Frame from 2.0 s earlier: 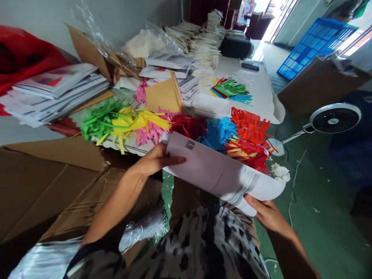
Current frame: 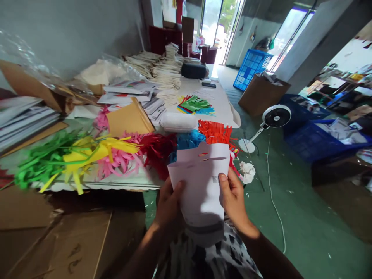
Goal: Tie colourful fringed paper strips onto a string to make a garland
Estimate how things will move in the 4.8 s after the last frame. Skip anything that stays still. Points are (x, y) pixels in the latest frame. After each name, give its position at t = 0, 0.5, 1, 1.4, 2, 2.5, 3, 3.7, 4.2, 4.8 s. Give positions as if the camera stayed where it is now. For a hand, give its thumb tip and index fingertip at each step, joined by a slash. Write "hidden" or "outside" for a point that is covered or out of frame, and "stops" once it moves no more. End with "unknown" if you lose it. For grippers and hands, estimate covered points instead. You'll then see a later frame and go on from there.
white cardboard packaging sleeve: (201, 188) (213, 196) (222, 205) (224, 200) (222, 196) (217, 199) (219, 203) (226, 200) (221, 202) (216, 199)
left hand: (185, 181)/(183, 174) (196, 197)/(188, 182) (200, 204)/(188, 192) (206, 200)/(195, 191) (202, 191)/(197, 191) (195, 185)/(188, 190) (194, 190)/(185, 195) (206, 190)/(204, 186) (198, 197)/(192, 186) (191, 186)/(183, 191)
right hand: (220, 175)/(215, 163) (234, 182)/(233, 169) (246, 193)/(248, 179) (245, 190)/(248, 177) (243, 189)/(247, 176) (239, 187)/(240, 185) (243, 189)/(242, 186) (245, 182)/(239, 175) (240, 183)/(236, 177) (233, 187)/(233, 183)

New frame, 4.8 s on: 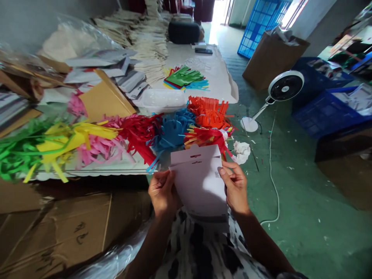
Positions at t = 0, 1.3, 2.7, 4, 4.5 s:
white cardboard packaging sleeve: (201, 183) (211, 180) (230, 172) (202, 186) (195, 195)
left hand: (173, 171)/(167, 176) (191, 169)/(186, 163) (218, 168)/(213, 161) (181, 172)/(177, 166) (169, 178)/(168, 174)
right hand: (220, 170)/(221, 166) (237, 164)/(238, 167) (258, 162)/(256, 159) (224, 172)/(227, 171) (211, 173)/(212, 165)

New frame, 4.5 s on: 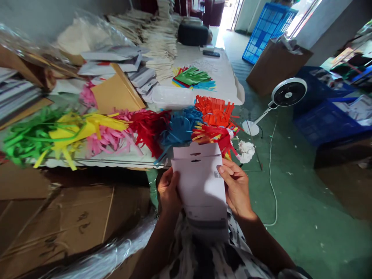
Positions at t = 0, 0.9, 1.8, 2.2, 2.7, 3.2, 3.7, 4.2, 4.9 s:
white cardboard packaging sleeve: (201, 188) (206, 177) (217, 177) (216, 175) (218, 169) (212, 167) (210, 166) (205, 162) (202, 173)
left hand: (176, 172)/(173, 168) (189, 179)/(178, 174) (217, 168)/(223, 170) (214, 175)/(218, 162) (213, 176)/(215, 159) (205, 174)/(206, 157) (215, 168)/(217, 153) (207, 174)/(211, 163) (179, 164)/(174, 154)
right hand: (219, 167)/(219, 161) (224, 181)/(225, 168) (231, 171)/(228, 171) (231, 168)/(229, 167) (221, 168)/(219, 169) (213, 169)/(214, 166) (223, 163)/(224, 160) (211, 170)/(204, 160) (226, 165)/(252, 141)

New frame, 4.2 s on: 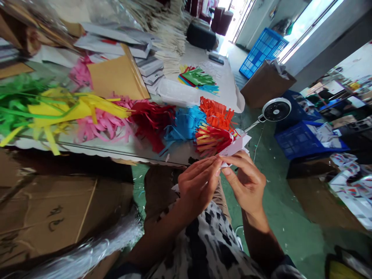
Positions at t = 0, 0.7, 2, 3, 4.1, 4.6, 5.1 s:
white cardboard packaging sleeve: (218, 160) (212, 171) (210, 172) (211, 180) (226, 189) (231, 182) (228, 180)
left hand: (216, 172)/(226, 161) (188, 160)/(184, 150) (183, 161)/(179, 164) (183, 158)/(178, 152) (236, 168)/(227, 173) (236, 164)/(234, 170) (231, 162)/(233, 168)
right hand: (222, 168)/(221, 158) (234, 165)/(263, 145) (235, 167)/(234, 164) (223, 174)/(239, 150) (228, 186)/(232, 162) (227, 181)/(236, 161) (226, 179)/(234, 159)

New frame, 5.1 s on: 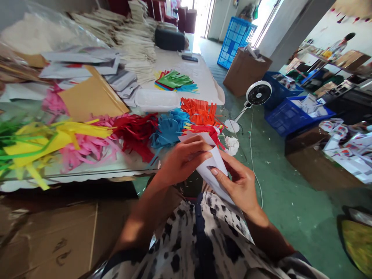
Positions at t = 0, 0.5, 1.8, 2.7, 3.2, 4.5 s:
white cardboard packaging sleeve: (213, 172) (209, 177) (211, 171) (207, 179) (215, 160) (211, 156)
left hand: (211, 155)/(214, 160) (212, 154)/(214, 157) (190, 157)/(186, 162) (187, 148)/(186, 154) (198, 155)/(197, 160) (187, 164)/(191, 164)
right hand: (212, 171)/(215, 151) (214, 170)/(212, 154) (229, 158)/(232, 150) (228, 156)/(232, 147) (238, 145)/(241, 135) (233, 149)/(232, 144)

